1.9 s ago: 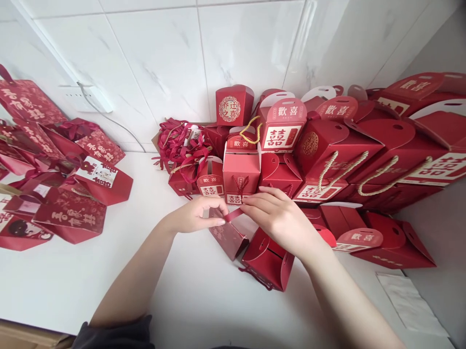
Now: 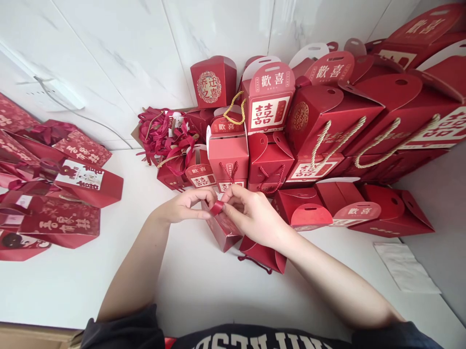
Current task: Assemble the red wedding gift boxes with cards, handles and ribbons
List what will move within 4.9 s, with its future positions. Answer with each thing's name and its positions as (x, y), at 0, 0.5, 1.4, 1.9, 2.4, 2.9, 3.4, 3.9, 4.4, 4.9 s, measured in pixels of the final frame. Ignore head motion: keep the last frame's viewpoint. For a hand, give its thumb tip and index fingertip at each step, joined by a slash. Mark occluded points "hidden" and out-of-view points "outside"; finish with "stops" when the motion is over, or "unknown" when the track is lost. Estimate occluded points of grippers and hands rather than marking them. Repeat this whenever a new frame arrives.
red floral gift box with gold lettering: (225, 229) (225, 229) (224, 229) (220, 225) (213, 226) (219, 223) (220, 213) (222, 217) stops
left hand: (212, 216)/(209, 212) (213, 216)/(211, 214) (214, 216)/(212, 205) (210, 209)/(202, 227) (213, 207)/(220, 190) (217, 207)/(223, 203) (219, 202)/(221, 202) (218, 198)/(217, 205) (225, 201)/(225, 201) (222, 202)/(219, 210)
right hand: (223, 205)/(223, 209) (227, 211)/(216, 214) (223, 216)/(222, 221) (225, 208)/(227, 212) (225, 210)/(218, 206) (224, 205)/(222, 207) (229, 199)/(216, 198) (230, 198)/(229, 201) (232, 197)/(233, 202) (229, 203)/(235, 195)

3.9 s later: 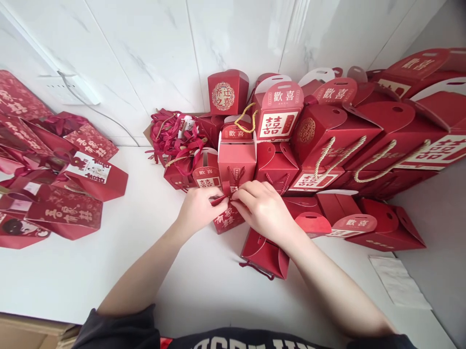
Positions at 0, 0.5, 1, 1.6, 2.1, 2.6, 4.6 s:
red floral gift box with gold lettering: (228, 217) (229, 221) (231, 218) (231, 219) (232, 219) (231, 220) (195, 226)
left hand: (225, 199)/(224, 205) (231, 203)/(232, 202) (229, 203)/(224, 211) (230, 204)/(223, 212) (231, 207)/(227, 209) (228, 207)/(222, 212) (189, 217)/(163, 224)
right hand: (237, 200)/(236, 202) (239, 199)/(240, 204) (236, 204)/(242, 197) (239, 203)/(240, 203) (238, 202)/(241, 206) (237, 206)/(240, 210) (236, 207)/(239, 215)

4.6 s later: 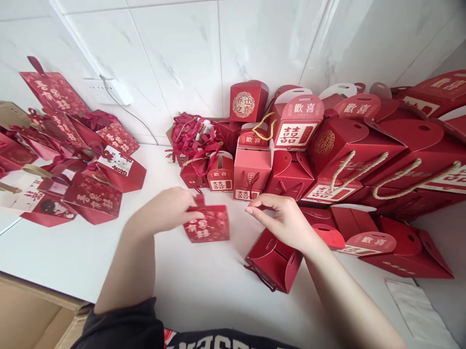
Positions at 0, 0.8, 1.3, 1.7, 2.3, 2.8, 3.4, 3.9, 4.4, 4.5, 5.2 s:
red floral gift box with gold lettering: (207, 223) (113, 188) (115, 183) stops
small red gift box with dark cord handle: (274, 260) (274, 260) (274, 260) (269, 255) (254, 231) (256, 226) (256, 234) (253, 229) stops
left hand: (203, 214)/(180, 217) (106, 183)/(95, 188) (204, 182)/(202, 177) (270, 276)/(282, 232) (241, 227)/(233, 204) (244, 247)/(232, 212) (245, 252)/(230, 212) (249, 258)/(239, 213) (240, 235)/(233, 201) (242, 234)/(242, 204) (190, 152)/(189, 152)
right hand: (250, 208)/(252, 216) (277, 219)/(274, 223) (400, 268)/(386, 267) (286, 282)/(273, 258) (276, 247)/(271, 235) (277, 241)/(275, 227) (286, 251)/(279, 253) (261, 239)/(260, 218) (269, 223)/(271, 208) (262, 228)/(266, 203) (265, 230)/(260, 217)

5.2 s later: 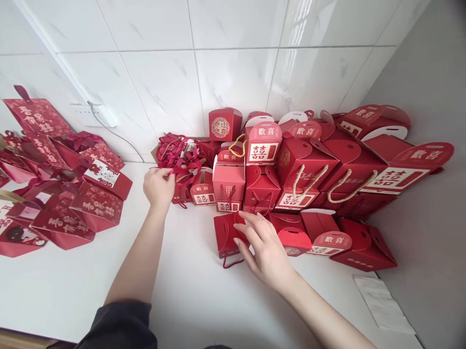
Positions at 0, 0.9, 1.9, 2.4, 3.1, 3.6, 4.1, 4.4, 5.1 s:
long crimson satin ribbon: (173, 173) (242, 243) (341, 280) (286, 282) (288, 280) (292, 278) (291, 278) (270, 264) (255, 309)
left hand: (175, 170)/(174, 171) (237, 250)/(239, 237) (239, 254)/(236, 238) (223, 238)/(235, 223) (228, 230)/(236, 220) (230, 229)/(236, 221) (230, 219)/(230, 223) (224, 211)/(225, 214) (216, 226)/(218, 223)
right hand: (241, 239)/(236, 227) (254, 207)/(251, 210) (353, 193)/(342, 203) (250, 223)/(263, 238) (251, 223)/(262, 238) (253, 223)/(262, 237) (245, 221)/(251, 234) (235, 216)/(232, 224) (218, 215)/(217, 226)

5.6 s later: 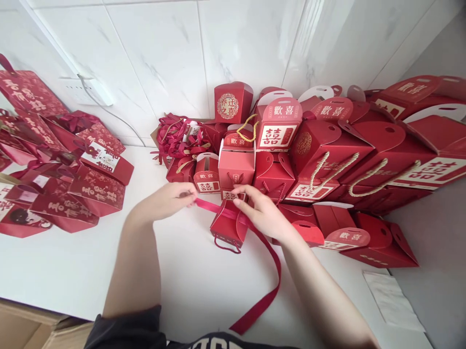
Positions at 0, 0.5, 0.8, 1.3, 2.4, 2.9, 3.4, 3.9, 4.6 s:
small red gift box with dark cord handle: (230, 224) (230, 224) (229, 225) (225, 228) (220, 234) (220, 232) (220, 238) (223, 234) (243, 232)
long crimson satin ribbon: (268, 246) (249, 242) (254, 250) (241, 213) (228, 198) (227, 196) (233, 194) (230, 196) (272, 193)
left hand: (196, 198)/(193, 206) (221, 211)/(222, 198) (220, 214)/(222, 202) (187, 204)/(178, 212) (233, 183)/(225, 188) (231, 180)/(222, 190) (217, 225)/(232, 181) (221, 240)/(235, 214) (244, 235)/(242, 225)
right hand: (237, 200)/(231, 197) (249, 220)/(250, 216) (247, 224)/(247, 212) (276, 199)/(276, 195) (235, 189)/(235, 188) (234, 189)/(230, 188) (246, 182)/(244, 192) (242, 173)/(241, 184) (297, 167)/(295, 175)

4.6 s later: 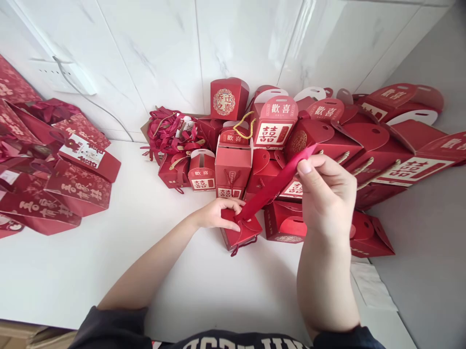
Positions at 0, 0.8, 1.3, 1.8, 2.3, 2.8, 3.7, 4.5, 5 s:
small red gift box with dark cord handle: (240, 229) (243, 229) (244, 228) (244, 227) (241, 231) (244, 227) (246, 225) (237, 243) (233, 239)
long crimson satin ribbon: (272, 188) (258, 186) (264, 187) (235, 197) (234, 209) (257, 214) (200, 233) (214, 239) (214, 244)
left hand: (241, 231)/(239, 221) (246, 223)/(250, 225) (247, 226)/(249, 224) (247, 226)/(249, 224) (246, 227)/(245, 218) (247, 227)/(248, 226) (243, 230)/(235, 232) (242, 240)/(228, 240) (235, 234)/(238, 240)
right hand: (298, 162)/(295, 170) (270, 174)/(272, 188) (285, 168)/(285, 181) (247, 182)/(241, 183) (243, 219)/(240, 217) (275, 200)/(274, 201) (204, 257)/(203, 258) (246, 230)/(253, 230) (248, 252)/(243, 257)

